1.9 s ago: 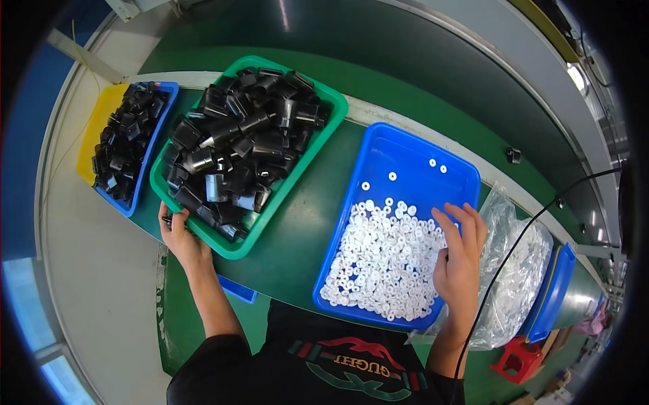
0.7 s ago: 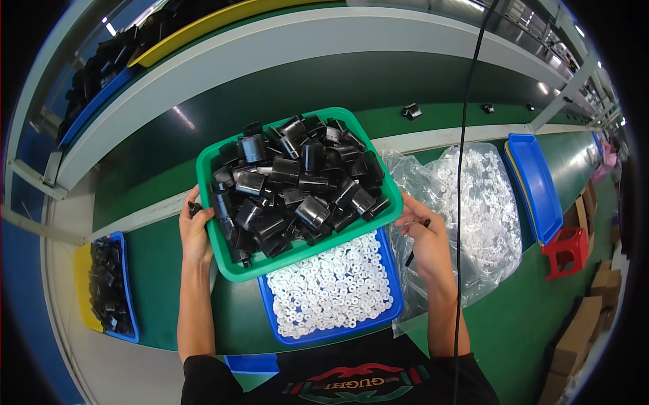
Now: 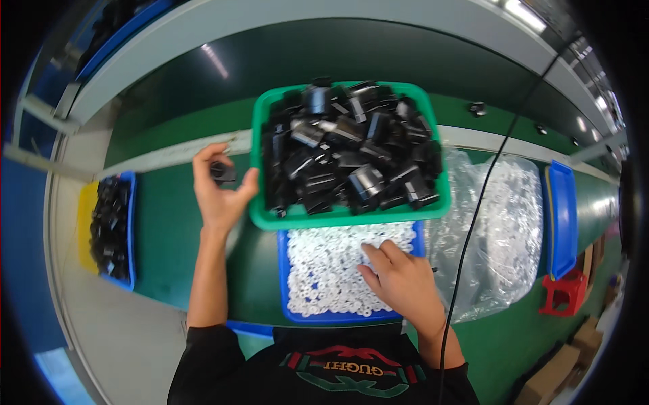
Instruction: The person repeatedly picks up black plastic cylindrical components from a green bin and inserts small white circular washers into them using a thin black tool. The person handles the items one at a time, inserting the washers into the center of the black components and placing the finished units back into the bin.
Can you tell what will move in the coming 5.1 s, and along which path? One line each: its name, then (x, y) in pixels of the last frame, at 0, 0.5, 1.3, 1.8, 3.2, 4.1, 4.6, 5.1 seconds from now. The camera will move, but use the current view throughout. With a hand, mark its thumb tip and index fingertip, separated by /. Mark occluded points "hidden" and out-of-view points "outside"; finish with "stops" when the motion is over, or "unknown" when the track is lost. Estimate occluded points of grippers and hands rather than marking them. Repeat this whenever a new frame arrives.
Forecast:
thin black tool: (434, 270) (424, 277) (400, 292) (384, 293) hidden (301, 269) (299, 255) (361, 266)
black plastic cylindrical component: (223, 173) (285, 229) (326, 251) (327, 263) (309, 271) (306, 273) (301, 261) (212, 229)
left hand: (250, 170)/(224, 146) (309, 248)/(291, 212) (327, 271)/(315, 250) (328, 283)/(319, 263) (336, 293)/(331, 260) (335, 292)/(327, 258) (327, 272)/(317, 243) (236, 250)/(222, 205)
right hand: (367, 268)/(369, 254) (371, 254)/(369, 243) (351, 279)/(351, 257) (339, 288)/(341, 254) (316, 296)/(340, 304) (311, 297)/(342, 312) (317, 290)/(344, 300) (365, 280)/(360, 271)

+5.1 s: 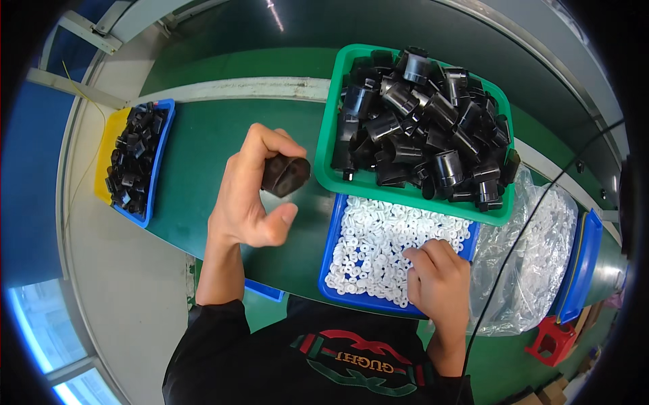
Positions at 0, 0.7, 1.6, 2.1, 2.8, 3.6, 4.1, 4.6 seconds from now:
thin black tool: (422, 256) (450, 273) (456, 274) (433, 273) (439, 282) (429, 263) (389, 250) hidden
black plastic cylindrical component: (285, 175) (312, 42) (498, 71) stops
black plastic cylindrical component: hidden (345, 88) (347, 103) (352, 222) (386, 251) (371, 253) (373, 255) (374, 258)
small white washer: hidden hidden hidden (417, 246) (383, 244) (374, 249) hidden hidden
left hand: (300, 207)/(290, 150) (317, 53)/(307, 36) (351, 120)/(337, 86) (359, 241)/(359, 200) (386, 267)/(378, 234) (386, 265)/(384, 238) (391, 272)/(380, 238) (392, 278)/(382, 244)
right hand: (413, 270)/(412, 259) (397, 258)/(399, 250) (403, 258)/(402, 250) (418, 259)/(424, 246) (395, 276)/(413, 242) (461, 305)/(473, 318) (402, 305)/(417, 306) (390, 307)/(406, 305)

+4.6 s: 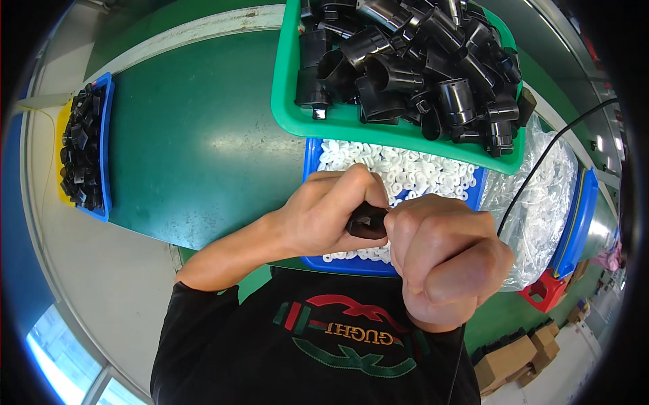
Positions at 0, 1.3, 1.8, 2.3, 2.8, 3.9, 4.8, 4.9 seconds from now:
thin black tool: hidden (441, 202) (443, 203) (455, 210) (458, 214) (452, 258) (398, 231) (398, 235)
black plastic cylindrical component: (367, 222) outside outside (503, 4) stops
black plastic cylindrical component: hidden outside outside (363, 68) (363, 216) (356, 220) (385, 224) (388, 227)
left hand: (390, 242)/(375, 201) outside outside (406, 94)/(440, 55) (381, 238)/(416, 174) (377, 239)/(387, 216) (393, 242)/(396, 214) (395, 245)/(396, 217)
right hand: (398, 299)/(418, 296) (387, 198)/(392, 193) (381, 205)/(382, 193) (390, 208)/(394, 198) (391, 250)/(413, 242) (510, 341)/(509, 338) (410, 303)/(437, 313) (408, 313)/(435, 319)

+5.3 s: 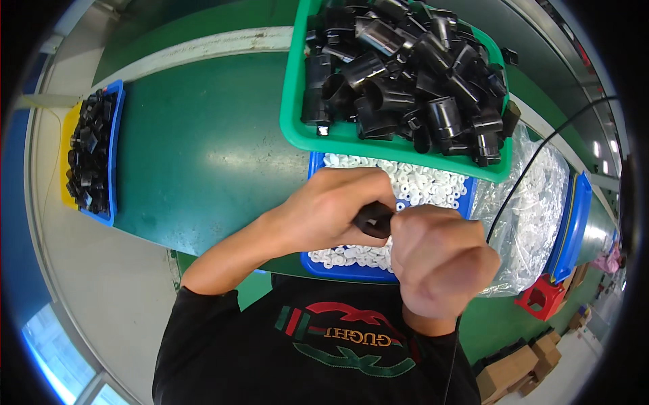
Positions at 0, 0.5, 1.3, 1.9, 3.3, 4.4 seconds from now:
thin black tool: (429, 224) (456, 218) (434, 206) (432, 205) (461, 273) (436, 270)
black plastic cylindrical component: (374, 220) (347, 220) outside hidden hidden hidden
black plastic cylindrical component: hidden hidden (352, 17) (375, 9) (367, 222) (360, 249)
left hand: (384, 235)/(386, 212) (377, 226)/(380, 209) outside (382, 13)/outside (359, 234)/(376, 200) (372, 248)/(389, 223)
right hand: (414, 293)/(431, 301) (437, 238)/(437, 245) (376, 212)/(378, 211) (365, 215)/(377, 213) (387, 268)/(423, 236) (385, 264)/(394, 236)

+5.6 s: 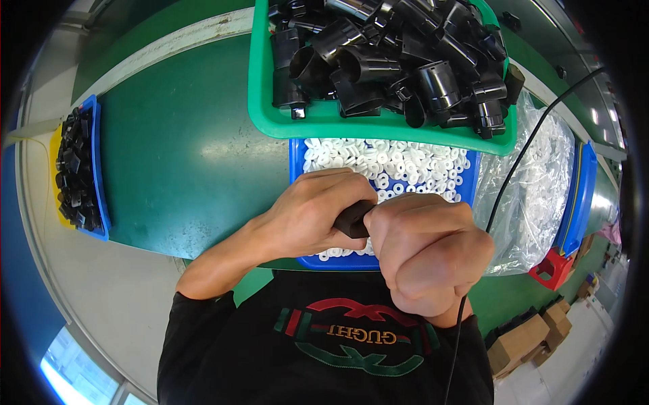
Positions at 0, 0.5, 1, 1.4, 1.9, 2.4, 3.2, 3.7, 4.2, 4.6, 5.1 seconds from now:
thin black tool: hidden (469, 204) (449, 181) (447, 177) (447, 174) (399, 196) (427, 187) (448, 180) (423, 244) (463, 229) (425, 217)
black plastic cylindrical component: (355, 219) (318, 200) outside outside outside (547, 13) stops
black plastic cylindrical component: hidden hidden outside outside outside (354, 118) (355, 209) (363, 219) (363, 214) (351, 231) (380, 218)
left hand: (359, 240)/(368, 204) (325, 213)/(333, 183) outside/(195, 7) outside outside (364, 132)/(394, 91) (346, 224)/(363, 173) (321, 214)/(329, 189) (329, 229)/(343, 182) (364, 238)/(377, 210) (381, 236)/(396, 203)
right hand: (378, 280)/(417, 287) (454, 273)/(467, 280) (386, 179)/(389, 170) (386, 173)/(391, 173) (384, 174)/(391, 176) (387, 184)/(396, 183) (363, 245)/(369, 198) (375, 240)/(385, 206) (371, 238)/(378, 202) (423, 256)/(423, 259) (451, 290)/(473, 294)

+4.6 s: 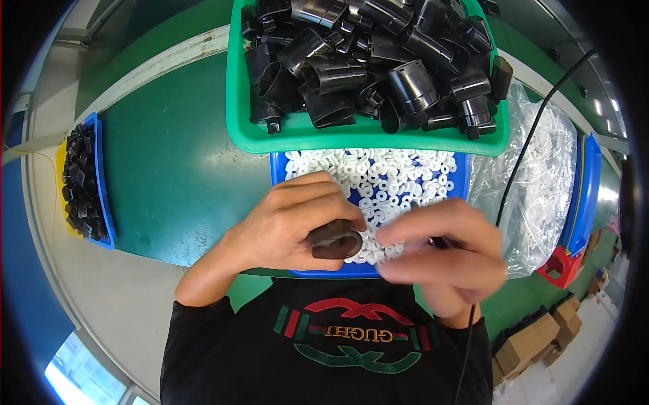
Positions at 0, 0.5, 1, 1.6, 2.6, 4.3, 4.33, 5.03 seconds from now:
thin black tool: (440, 242) (390, 232) (377, 229) (428, 263) (455, 187) (459, 189) (460, 188) hidden
black plastic cylindrical component: (335, 241) (364, 228) (366, 229) (347, 223) outside outside outside hidden
black plastic cylindrical component: hidden hidden hidden hidden hidden (317, 271) (322, 265) (328, 209)
left hand: (347, 248)/(358, 220) (366, 246)/(378, 213) (367, 249)/(379, 213) (349, 235)/(358, 209) outside (309, 304)/(341, 240) (320, 301)/(349, 249) (354, 237)/(361, 177)
right hand: (397, 270)/(392, 274) (415, 310)/(445, 314) (395, 318)/(409, 314) (424, 296)/(453, 293) (390, 180)/(397, 183) (382, 191)/(389, 190) (384, 193)/(391, 193) (356, 256)/(373, 234)

